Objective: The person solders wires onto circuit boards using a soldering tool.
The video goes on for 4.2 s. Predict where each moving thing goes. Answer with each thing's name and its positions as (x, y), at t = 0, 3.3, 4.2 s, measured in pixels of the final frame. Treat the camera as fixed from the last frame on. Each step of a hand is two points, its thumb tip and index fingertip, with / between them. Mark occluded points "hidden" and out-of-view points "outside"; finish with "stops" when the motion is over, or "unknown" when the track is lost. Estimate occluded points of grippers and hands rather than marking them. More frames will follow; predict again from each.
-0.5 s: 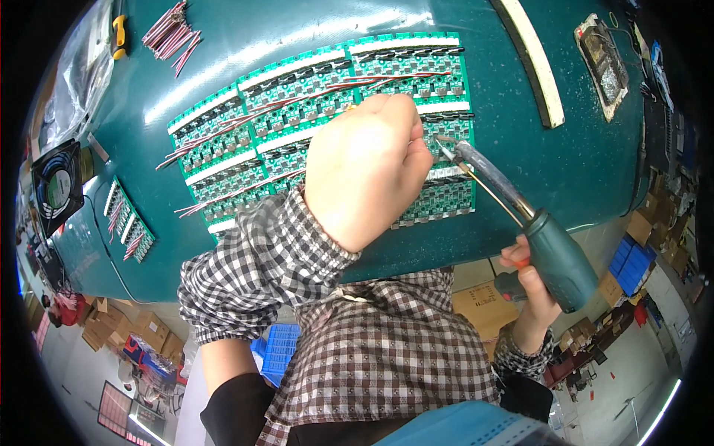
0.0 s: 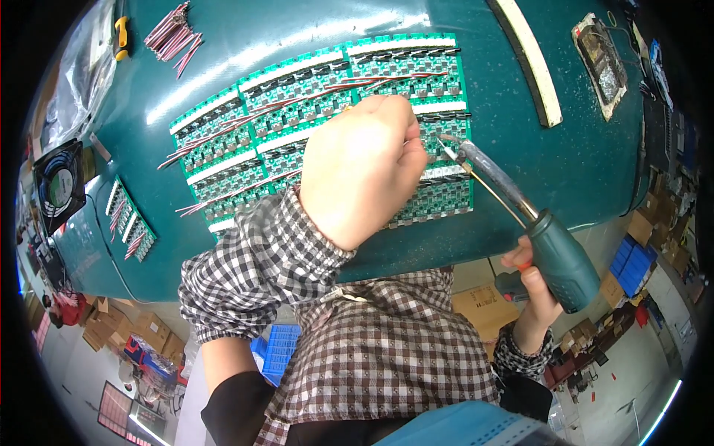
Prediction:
right hand: (524, 272)/(524, 237) (520, 274)/(527, 237) (497, 279)/(525, 234)

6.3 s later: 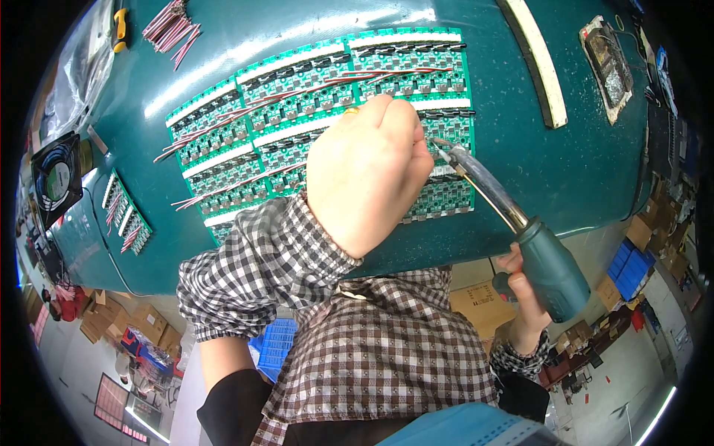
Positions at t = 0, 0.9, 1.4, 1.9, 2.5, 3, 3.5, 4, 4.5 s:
green soldering gun: (533, 233) (580, 204) (580, 187) (597, 181) (602, 184) (598, 183) (595, 180) (593, 174) (572, 172)
short red and white wire: hidden (412, 143) (385, 140) hidden hidden hidden hidden hidden hidden
short red and white wire: hidden hidden hidden (183, 58) (218, 47) (219, 46) (217, 47) (201, 52) (488, 206)
right hand: (496, 279)/(521, 242) (581, 238)/(552, 209) (586, 222)/(554, 194) (602, 207)/(577, 193) (606, 206)/(581, 191) (602, 210)/(575, 190) (597, 207)/(572, 187) (598, 205)/(572, 184) (546, 223)/(541, 178)

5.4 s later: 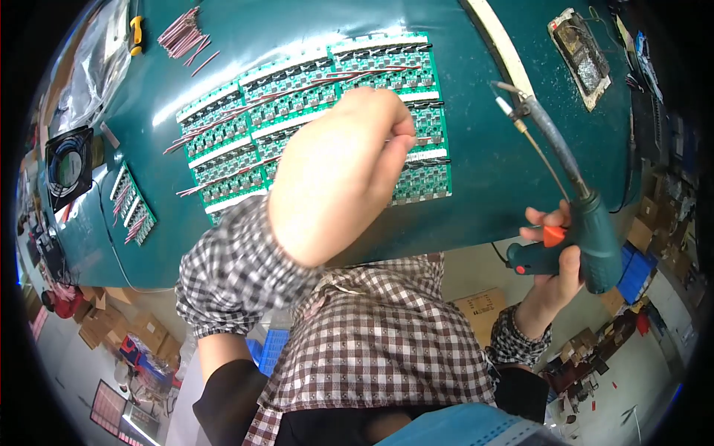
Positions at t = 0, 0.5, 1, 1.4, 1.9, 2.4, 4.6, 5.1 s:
green soldering gun: (587, 209) (567, 215) (550, 212) (539, 214) (535, 214) stops
right hand: (575, 249)/(565, 198) (558, 255)/(545, 213) (539, 254)/(531, 219) (522, 258)/(523, 222) (520, 255)/(518, 220) (514, 254)/(514, 222) stops

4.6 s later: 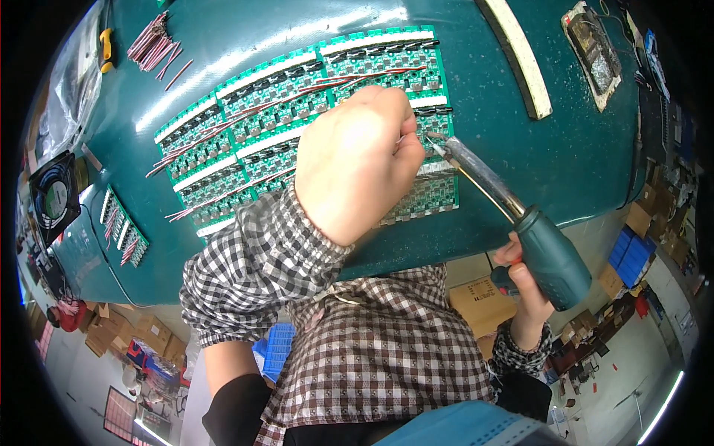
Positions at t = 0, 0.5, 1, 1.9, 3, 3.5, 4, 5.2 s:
green soldering gun: (530, 222) (532, 222) (577, 216) (607, 217) (533, 232) (528, 232) (537, 233) (532, 230)
right hand: (513, 268)/(518, 230) (512, 267)/(520, 228) (563, 255)/(557, 223) (604, 246)/(583, 217) (497, 275)/(517, 242) (493, 274)/(513, 243) (500, 276)/(520, 242) (500, 275)/(523, 233)

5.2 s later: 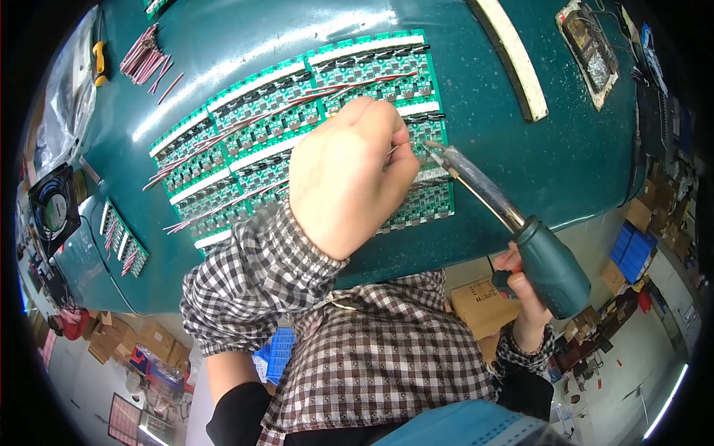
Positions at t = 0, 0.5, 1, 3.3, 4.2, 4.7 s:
short red and white wire: (397, 148) (399, 147) (399, 147) (414, 151) stops
right hand: (499, 280)/(522, 237) (492, 279)/(516, 241) (488, 278)/(511, 245) (487, 279)/(506, 253) stops

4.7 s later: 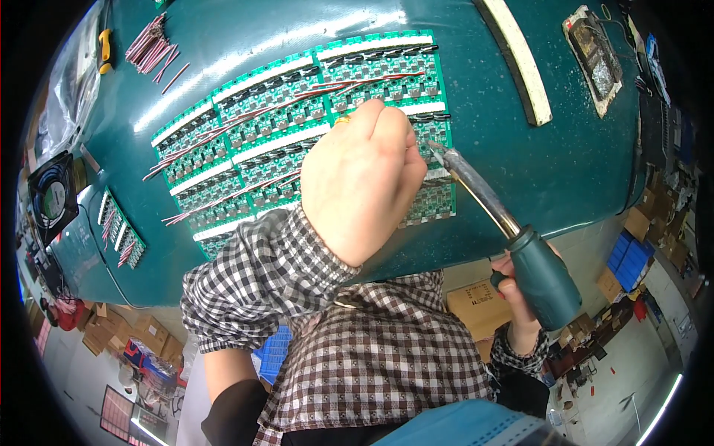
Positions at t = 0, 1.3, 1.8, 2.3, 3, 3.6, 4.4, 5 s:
green soldering gun: (524, 241) (576, 193) (580, 199) (586, 184) (594, 231) (513, 296) (567, 193) (581, 198)
short red and white wire: (175, 78) (175, 78) (175, 78) (175, 78) (175, 78) (175, 78) (177, 80) (209, 71)
left hand: (402, 150)/(398, 143) (314, 149)/(300, 127) (290, 107)/(280, 89) (287, 84)/(275, 70) (360, 171)/(343, 135) (234, 258)/(259, 226) (170, 104)/(163, 89) (190, 89)/(188, 93)
right hand: (484, 283)/(507, 258) (570, 219)/(545, 197) (575, 212)/(556, 196) (578, 194)/(558, 182) (583, 260)/(559, 223) (490, 345)/(468, 275) (563, 241)/(532, 197) (579, 236)/(552, 198)

